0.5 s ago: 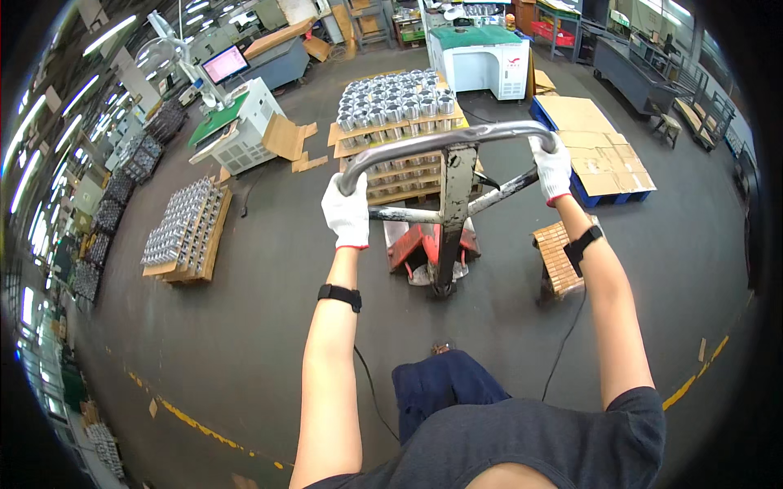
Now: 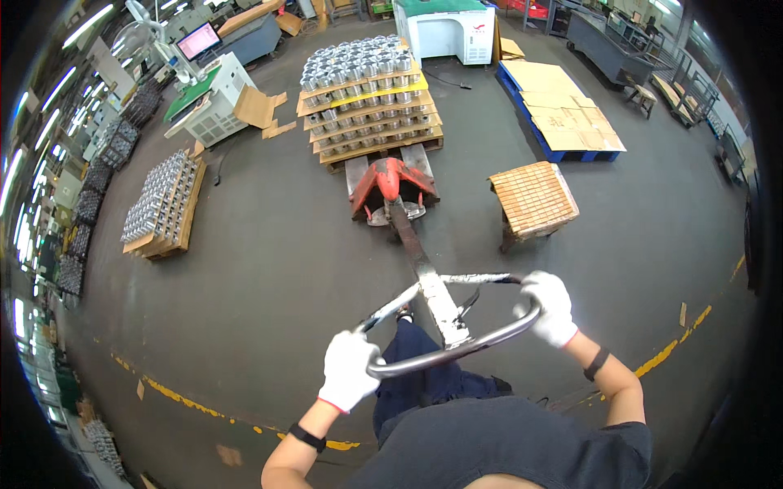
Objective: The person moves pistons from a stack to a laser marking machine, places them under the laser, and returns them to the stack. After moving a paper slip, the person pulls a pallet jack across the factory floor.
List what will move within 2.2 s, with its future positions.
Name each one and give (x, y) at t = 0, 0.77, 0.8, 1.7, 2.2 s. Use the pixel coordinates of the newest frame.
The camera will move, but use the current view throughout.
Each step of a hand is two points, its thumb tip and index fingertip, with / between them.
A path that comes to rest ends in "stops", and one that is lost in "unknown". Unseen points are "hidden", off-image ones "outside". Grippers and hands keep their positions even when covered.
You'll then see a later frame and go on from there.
red pallet jack: (398, 214) (396, 200) (395, 200) (364, 194) (357, 201)
pallet stacked with pistons: (369, 103) (373, 91) (370, 91) (322, 97) (302, 109)
left hand: (377, 363)/(372, 362) (383, 349)/(369, 358) (382, 347)/(368, 356) (372, 345)/(370, 345) (363, 345)/(363, 344)
right hand: (523, 305)/(528, 293) (468, 340)/(471, 332) (466, 338)/(468, 331) (435, 342)/(445, 337) (428, 332)/(439, 322)

